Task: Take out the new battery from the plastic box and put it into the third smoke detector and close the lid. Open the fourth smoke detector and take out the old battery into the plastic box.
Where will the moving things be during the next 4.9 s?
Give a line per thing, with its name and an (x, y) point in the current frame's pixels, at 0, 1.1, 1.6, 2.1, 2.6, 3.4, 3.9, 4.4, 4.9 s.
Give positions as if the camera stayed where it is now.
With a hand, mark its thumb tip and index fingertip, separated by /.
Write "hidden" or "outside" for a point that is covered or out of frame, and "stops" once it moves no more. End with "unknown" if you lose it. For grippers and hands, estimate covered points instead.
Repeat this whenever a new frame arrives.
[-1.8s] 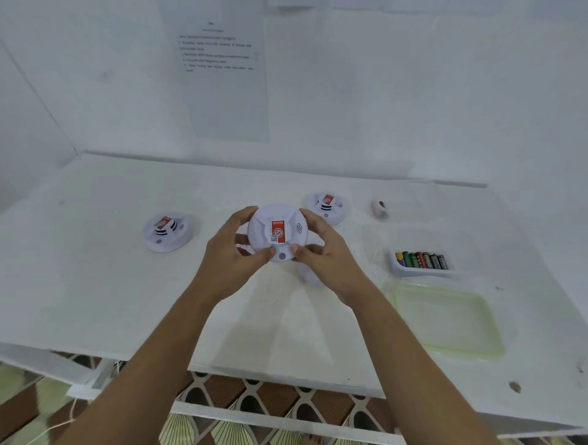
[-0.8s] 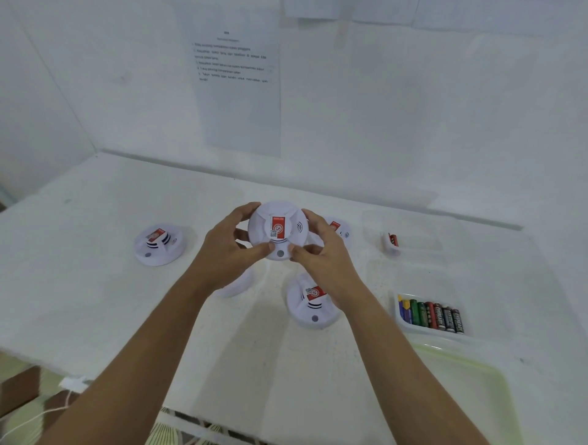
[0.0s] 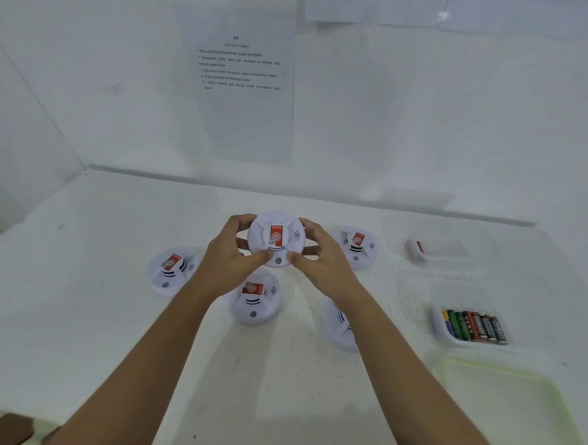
white round smoke detector: (175, 270) (175, 270) (175, 270) (175, 270) (171, 269) (244, 265) (372, 305) (400, 332) (397, 336)
white detector back lid: hidden hidden hidden hidden hidden (235, 264) (368, 302) (400, 330) (395, 334)
left hand: (271, 251)/(258, 219) (264, 238)/(262, 229) (263, 232)/(252, 213) (155, 244)/(158, 227) (124, 284)/(124, 265) (211, 258)/(217, 240) (350, 304)/(344, 290) (376, 307)/(395, 292) (381, 308)/(382, 305)
right hand: (287, 251)/(295, 220) (283, 243)/(287, 233) (279, 240)/(287, 221) (196, 254)/(199, 222) (154, 292)/(174, 245) (249, 245)/(238, 241) (420, 295)/(371, 274) (398, 385)/(416, 297) (395, 395)/(405, 299)

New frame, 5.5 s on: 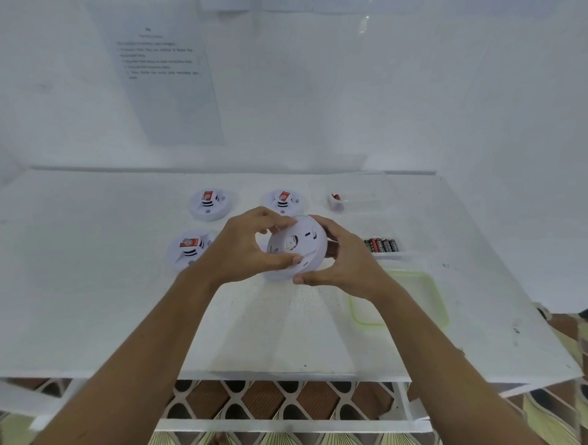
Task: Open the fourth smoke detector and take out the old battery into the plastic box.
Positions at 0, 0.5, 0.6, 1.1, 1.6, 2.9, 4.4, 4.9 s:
white round smoke detector: (299, 245) (306, 251) (306, 254) (305, 258) (300, 266) (375, 226) (424, 203) (435, 209)
white detector back lid: (292, 242) (296, 245) (294, 247) (252, 272) (250, 304) hidden (267, 293) (267, 293)
blue and yellow battery: hidden (317, 254) (317, 258) (321, 255) (313, 267) (368, 211) (418, 203) (435, 204)
blue and yellow battery: hidden hidden hidden (313, 253) (309, 263) (369, 217) (408, 207) (419, 214)
left hand: (300, 259)/(296, 219) (304, 256)/(291, 226) (301, 257)/(289, 228) (258, 280)/(248, 262) (258, 319)/(252, 289) (367, 230)/(363, 217) (392, 185)/(401, 195) (425, 205)/(416, 197)
right hand: (295, 280)/(301, 219) (297, 285)/(308, 221) (298, 288)/(309, 223) (299, 295)/(316, 237) (290, 299)/(314, 250) (401, 220)/(393, 217) (414, 235)/(426, 181) (422, 240)/(440, 191)

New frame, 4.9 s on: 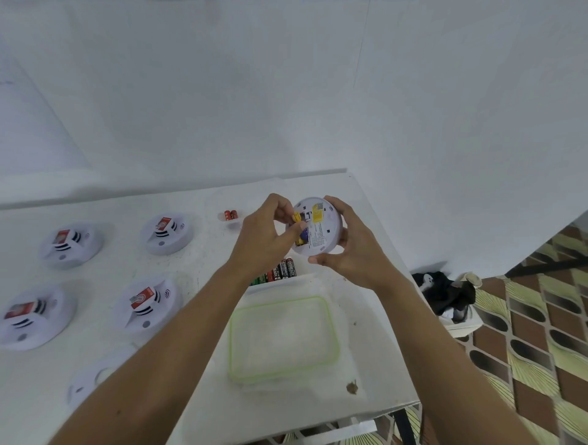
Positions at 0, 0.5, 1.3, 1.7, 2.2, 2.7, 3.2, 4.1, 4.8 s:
white round smoke detector: (315, 226) (338, 225) (331, 229) (319, 234) (316, 237) (320, 236) (329, 236) (343, 233) (336, 236)
blue and yellow battery: (299, 228) (297, 243) (300, 266) stops
blue and yellow battery: (304, 231) (321, 226) (313, 231) (301, 239) (299, 248) (300, 248) (301, 239) (295, 259) (297, 267)
left hand: (304, 223)/(293, 214) (298, 238)/(295, 231) (291, 245)/(289, 243) (300, 248)/(309, 226) (295, 255)/(307, 242) (296, 251)/(308, 240) (305, 239)/(311, 231) (303, 238)/(295, 247) (304, 254)/(297, 249)
right hand: (310, 260)/(323, 201) (329, 257)/(350, 205) (323, 262)/(342, 207) (314, 267)/(328, 208) (314, 272)/(324, 211) (317, 272)/(329, 211) (325, 273)/(336, 212) (339, 266)/(354, 211) (333, 269)/(347, 214)

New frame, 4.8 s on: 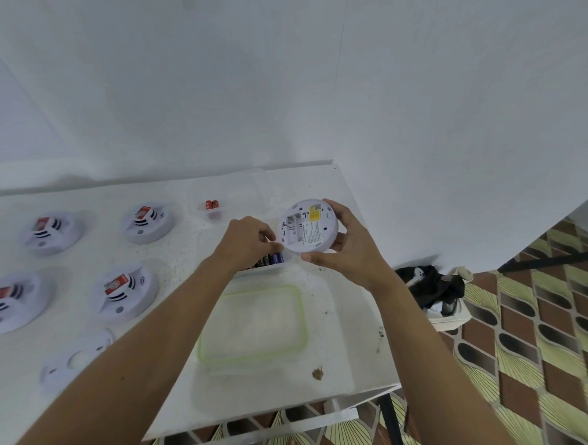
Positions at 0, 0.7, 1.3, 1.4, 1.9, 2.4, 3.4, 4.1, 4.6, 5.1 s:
white round smoke detector: (309, 226) (291, 222) (259, 201) (257, 200) (260, 201) (261, 198) (247, 201) (247, 202) (248, 203) (258, 199)
red battery: (215, 204) (215, 204) hidden hidden hidden (228, 189) (232, 199) (235, 202) (237, 202) (247, 198)
left hand: (280, 244)/(274, 239) (264, 235)/(261, 229) (219, 196)/(217, 190) (222, 200)/(213, 195) (216, 202)/(210, 202) (229, 175)/(225, 178) (232, 186)/(234, 183) (231, 197)/(239, 189) (231, 201)/(240, 187) (213, 205)/(204, 197)
right hand: (304, 259)/(321, 205) (287, 255)/(304, 201) (251, 229)/(272, 182) (250, 228)/(270, 181) (254, 228)/(275, 183) (253, 225)/(276, 179) (239, 233)/(261, 181) (239, 234)/(260, 184) (240, 234)/(262, 184) (249, 229)/(271, 180)

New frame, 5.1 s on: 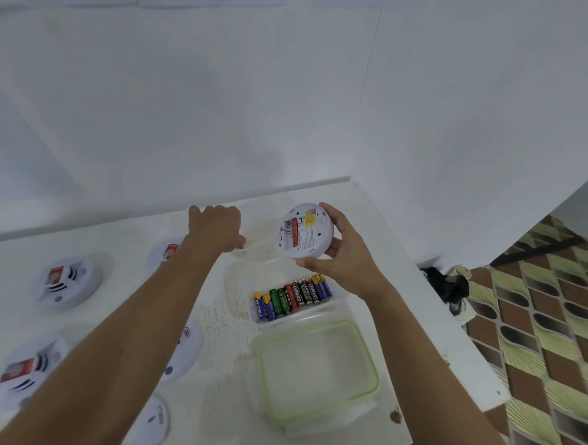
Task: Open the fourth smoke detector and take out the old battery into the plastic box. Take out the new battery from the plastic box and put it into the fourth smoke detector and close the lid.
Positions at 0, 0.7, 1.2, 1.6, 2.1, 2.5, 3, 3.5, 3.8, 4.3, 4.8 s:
white round smoke detector: (305, 231) (302, 230) (302, 225) (299, 228) (301, 241) (298, 242) (299, 247) (265, 271) (218, 309) (162, 354) (142, 372)
white detector back lid: (149, 422) (149, 422) (149, 422) (149, 422) (149, 422) (149, 422) (149, 422) (149, 422) (149, 422) (143, 418) (88, 417)
red battery: (295, 232) (292, 232) (291, 227) (288, 228) (291, 241) (287, 243) (289, 248) (251, 272) (202, 311) (147, 354) (130, 371)
red battery: (241, 246) (251, 226) (278, 226) (280, 231) (282, 242) (279, 245) (280, 249) (242, 275) (192, 313) (136, 356) (118, 375)
left hand: (244, 237)/(233, 228) (250, 224)/(250, 222) (275, 234)/(272, 226) (280, 238)/(265, 217) (289, 250)/(279, 218) (288, 256)/(277, 228) (287, 259)/(277, 229) (224, 280)/(217, 257) (155, 361)/(159, 357) outside/(135, 394) outside/(69, 402)
right hand: (300, 265)/(316, 210) (298, 262)/(312, 208) (295, 260)/(313, 206) (290, 265)/(312, 209) (296, 277)/(313, 219) (293, 280)/(309, 218) (295, 288)/(310, 226) (260, 317)/(279, 245) (214, 360)/(236, 280) (154, 411)/(186, 323) (137, 430)/(168, 336)

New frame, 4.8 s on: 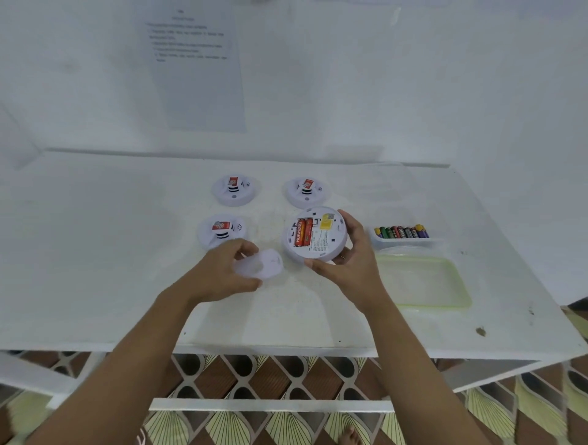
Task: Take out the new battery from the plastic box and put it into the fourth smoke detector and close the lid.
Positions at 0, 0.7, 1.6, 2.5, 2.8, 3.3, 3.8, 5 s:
white round smoke detector: (315, 235) (302, 243) (298, 238) (297, 238) (293, 238) (292, 235) stops
white detector back lid: (258, 266) (295, 236) (291, 234) (291, 236) (287, 234) (287, 232) (288, 229) (283, 229)
red battery: (308, 232) (293, 238) (288, 237) (288, 238) (284, 236) (283, 234) stops
left hand: (260, 282)/(257, 248) (298, 253)/(296, 215) (298, 252)/(292, 217) (297, 251)/(294, 216) (297, 245)/(288, 214) (296, 245)/(289, 212) (289, 247)/(285, 215) (295, 243)/(282, 209)
right hand: (309, 267)/(332, 219) (300, 275)/(311, 222) (293, 271)/(306, 215) (296, 271)/(304, 215) (289, 271)/(301, 212) (291, 266)/(299, 210) stops

